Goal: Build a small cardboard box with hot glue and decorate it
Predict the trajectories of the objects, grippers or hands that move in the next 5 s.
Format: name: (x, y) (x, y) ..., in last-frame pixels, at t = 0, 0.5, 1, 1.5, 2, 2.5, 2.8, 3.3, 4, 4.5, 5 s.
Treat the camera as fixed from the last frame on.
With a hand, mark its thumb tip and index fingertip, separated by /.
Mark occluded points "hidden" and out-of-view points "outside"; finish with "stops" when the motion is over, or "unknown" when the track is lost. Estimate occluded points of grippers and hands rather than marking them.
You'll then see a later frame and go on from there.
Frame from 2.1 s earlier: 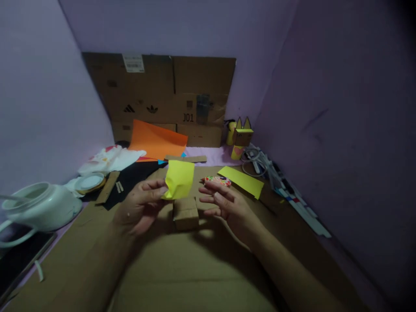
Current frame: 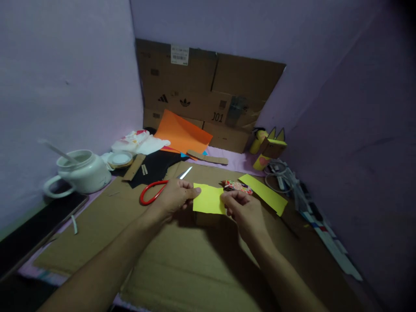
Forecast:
small yellow paper square: (209, 199) (208, 203) (208, 203) (207, 204) (211, 208) (216, 217) (221, 217) (219, 225) (212, 202) (181, 167) (193, 179)
small cardboard box: (208, 219) (208, 219) (208, 219) (207, 218) (211, 221) (220, 198) (224, 198) (225, 205) (219, 204) (216, 203) (214, 204)
left hand: (207, 190)/(194, 197) (200, 196)/(192, 203) (199, 198)/(200, 202) (201, 198)/(200, 203) (206, 207)/(207, 203) (210, 217)/(211, 198) (212, 216)/(212, 184) (220, 221)/(226, 196) (212, 197)/(204, 184) (173, 170)/(173, 168) (187, 178)/(188, 177)
right hand: (221, 195)/(223, 200) (218, 200)/(221, 204) (217, 200)/(215, 202) (216, 199)/(216, 209) (219, 202)/(216, 205) (224, 232)/(222, 190) (213, 222)/(219, 196) (215, 226)/(223, 196) (210, 230)/(218, 187) (211, 228)/(219, 195) (209, 226)/(216, 193)

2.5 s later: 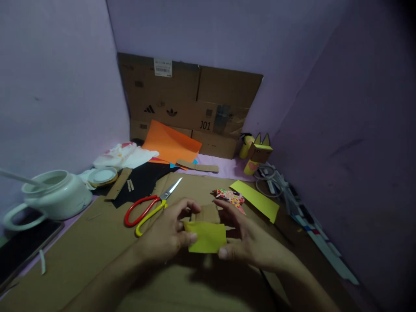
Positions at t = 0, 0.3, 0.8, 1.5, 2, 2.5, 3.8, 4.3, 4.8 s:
small yellow paper square: (207, 237) (211, 236) (210, 246) (202, 219) (169, 182) (182, 193) hidden (187, 213) hidden
small cardboard box: (207, 218) (211, 218) (213, 227) (207, 224) (204, 222) (202, 223) (203, 221) (202, 217) (204, 221)
left hand: (200, 238)/(201, 214) (202, 235)/(201, 199) (210, 241)/(215, 212) (201, 214)/(193, 198) (160, 186)/(160, 184) (175, 193)/(177, 192) unknown
right hand: (215, 254)/(213, 204) (204, 242)/(208, 211) (207, 246)/(213, 212) (201, 252)/(208, 201) (202, 248)/(210, 209) (200, 246)/(207, 208) (209, 233)/(208, 201) (215, 227)/(207, 206) (216, 217)/(207, 202)

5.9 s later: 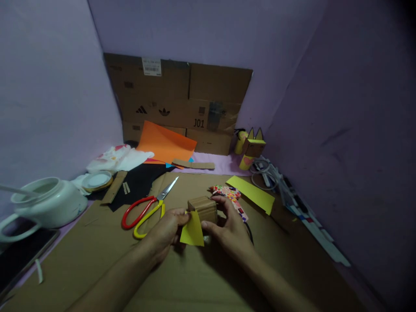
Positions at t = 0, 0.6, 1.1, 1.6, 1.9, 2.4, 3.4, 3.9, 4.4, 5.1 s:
small yellow paper square: (192, 231) (189, 226) (189, 226) (191, 226) (192, 225) (190, 226) (159, 221) (176, 238) (168, 229) (171, 222)
left hand: (194, 214)/(196, 219) (191, 213)/(194, 217) (194, 214)/(197, 217) (193, 211)/(196, 215) (194, 211)/(199, 213) (193, 210)/(192, 215) (204, 235)/(195, 243) (184, 209)/(174, 230) (162, 204)/(156, 186) (173, 211)/(171, 217)
right hand: (204, 221)/(210, 201) (219, 207)/(210, 201) (205, 222)/(208, 200) (204, 222)/(209, 198) (209, 223)/(208, 197) (209, 222)/(209, 200) (200, 233)/(213, 225) (209, 221)/(214, 219) (207, 219)/(214, 188) (199, 235)/(204, 199)

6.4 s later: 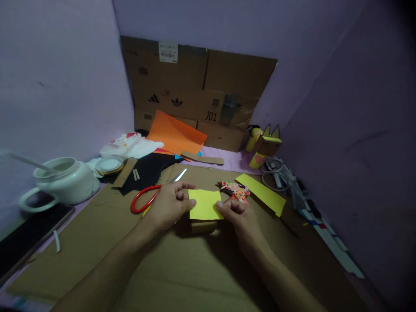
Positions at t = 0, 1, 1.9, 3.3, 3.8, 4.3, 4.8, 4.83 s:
small yellow paper square: (205, 205) (202, 210) (211, 202) (179, 188) stops
small cardboard box: (203, 224) (203, 226) (210, 220) (211, 204) (213, 208) (211, 212) stops
left hand: (200, 202)/(196, 190) (193, 212)/(194, 197) (204, 202)/(206, 197) (206, 221)/(203, 187) (212, 229)/(208, 189) (214, 217)/(204, 188) (218, 221)/(205, 189) (218, 222)/(206, 189)
right hand: (215, 201)/(226, 216) (211, 209)/(213, 210) (216, 201)/(207, 197) (216, 226)/(212, 193) (212, 225)/(217, 191) (221, 208)/(212, 196) (219, 212)/(214, 196) (219, 212)/(214, 196)

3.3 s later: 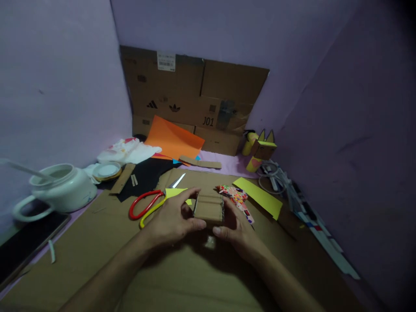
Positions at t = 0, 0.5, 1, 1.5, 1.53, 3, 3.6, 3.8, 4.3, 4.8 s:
left hand: (204, 226)/(201, 192) (210, 234)/(206, 194) (212, 222)/(201, 193) (216, 226)/(203, 194) (216, 227)/(204, 194) (203, 208)/(203, 189) (199, 207)/(200, 197) (201, 204)/(199, 193) (194, 197)/(204, 208) (192, 194)/(199, 203)
right hand: (214, 231)/(210, 198) (210, 230)/(215, 196) (219, 213)/(210, 200) (217, 217)/(212, 201) (217, 217)/(212, 201) (213, 220)/(222, 189) (216, 222)/(222, 194) (216, 220)/(221, 195) (209, 218)/(211, 201) (223, 199)/(208, 203)

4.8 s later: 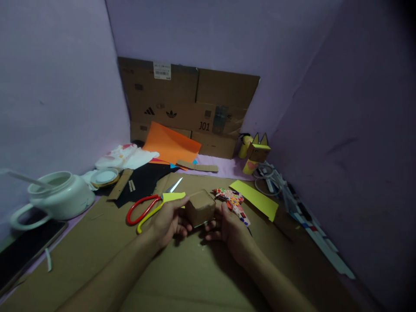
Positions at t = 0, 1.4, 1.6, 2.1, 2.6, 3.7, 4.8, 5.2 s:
small cardboard box: (200, 208) (185, 194) (188, 195) (208, 213) (201, 216) (203, 219) (202, 213) (202, 217)
left hand: (189, 198)/(196, 207) (173, 190)/(183, 193) (176, 193)/(189, 200) (192, 201)/(200, 211) (199, 210)/(198, 202) (207, 230)/(200, 200) (199, 228)/(197, 197) (199, 234)/(200, 208)
right hand: (219, 202)/(205, 207) (206, 262)/(212, 268) (190, 280)/(194, 256) (212, 216)/(217, 195) (223, 202)/(208, 199) (207, 229)/(206, 199) (209, 233)/(207, 200) (204, 233)/(209, 200)

